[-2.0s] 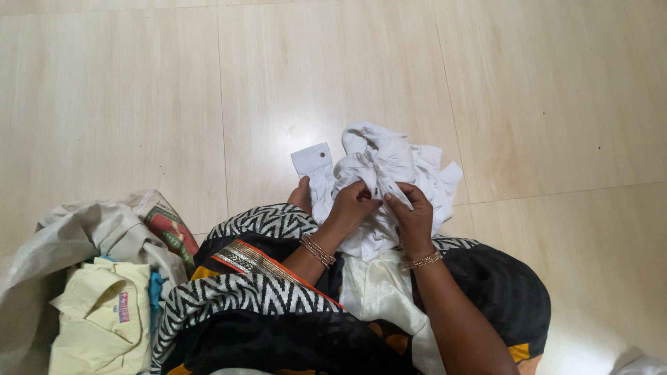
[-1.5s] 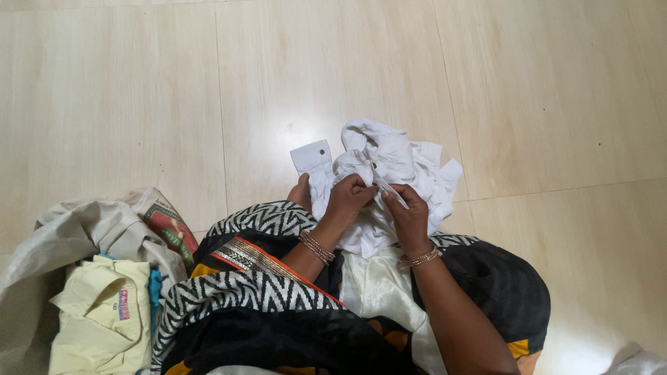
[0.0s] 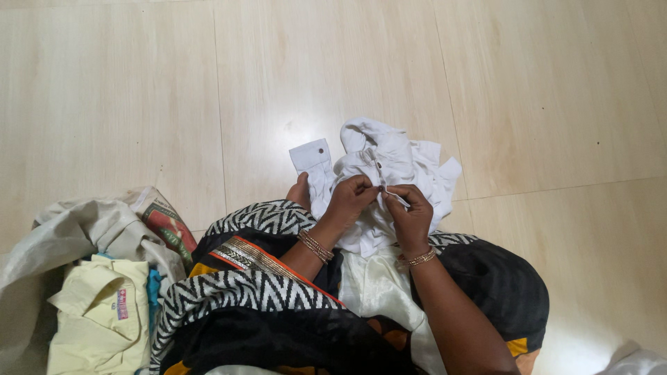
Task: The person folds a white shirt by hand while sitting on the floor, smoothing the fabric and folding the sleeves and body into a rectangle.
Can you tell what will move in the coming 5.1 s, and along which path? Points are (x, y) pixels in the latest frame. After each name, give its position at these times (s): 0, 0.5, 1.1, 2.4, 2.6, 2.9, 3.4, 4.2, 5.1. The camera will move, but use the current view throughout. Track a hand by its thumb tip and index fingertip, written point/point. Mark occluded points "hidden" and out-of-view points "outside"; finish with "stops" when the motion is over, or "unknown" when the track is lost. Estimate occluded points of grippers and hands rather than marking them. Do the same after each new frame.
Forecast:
left hand: (377, 189)/(375, 193) (377, 190)/(373, 193) (374, 190)/(373, 193) (380, 194)/(379, 196) (378, 196)/(377, 197) (389, 216)/(385, 208) (398, 214)/(390, 222) (362, 172)/(371, 171) (383, 197)/(373, 172)
right hand: (387, 196)/(387, 189) (396, 189)/(387, 188) (381, 198)/(383, 189) (388, 191)/(385, 180) (384, 195)/(378, 182) (424, 174)/(414, 166) (414, 180)/(417, 165) (426, 182)/(431, 169) (406, 192)/(404, 181)

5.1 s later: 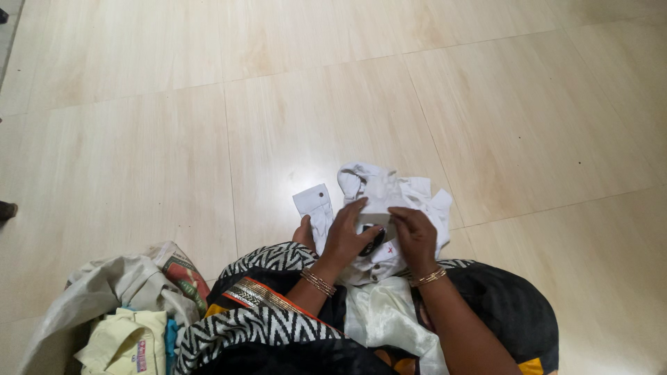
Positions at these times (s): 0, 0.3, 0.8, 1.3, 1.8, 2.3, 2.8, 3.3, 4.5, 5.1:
left hand: (375, 225)/(364, 204) (360, 213)/(361, 209) (364, 219)/(364, 214) (349, 209)/(350, 203) (353, 209)/(354, 203) (367, 226)/(362, 223) (379, 235)/(377, 231) (372, 233)/(371, 225) (374, 241)/(370, 215) (335, 211)/(335, 191)
right hand: (396, 219)/(393, 209) (402, 216)/(390, 204) (382, 224)/(383, 204) (386, 220)/(389, 198) (400, 212)/(404, 197) (430, 204)/(429, 193) (391, 223)/(382, 211) (411, 215)/(408, 211) (377, 236)/(372, 225) (420, 204)/(422, 193)

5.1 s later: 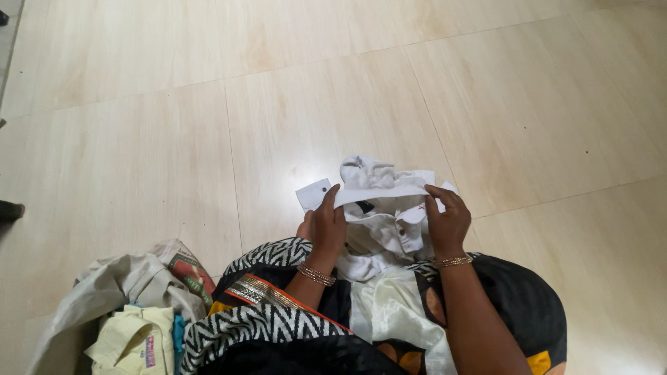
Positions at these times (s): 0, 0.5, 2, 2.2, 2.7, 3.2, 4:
left hand: (339, 205)/(339, 185) (337, 201)/(339, 179) (358, 218)/(365, 197) (333, 196)/(335, 179) (332, 199)/(336, 180) (335, 204)/(339, 184) (388, 241)/(379, 210)
right hand: (425, 196)/(427, 185) (424, 206)/(415, 180) (400, 221)/(382, 194) (412, 211)/(402, 181) (414, 214)/(400, 185) (418, 209)/(405, 181) (417, 224)/(397, 197)

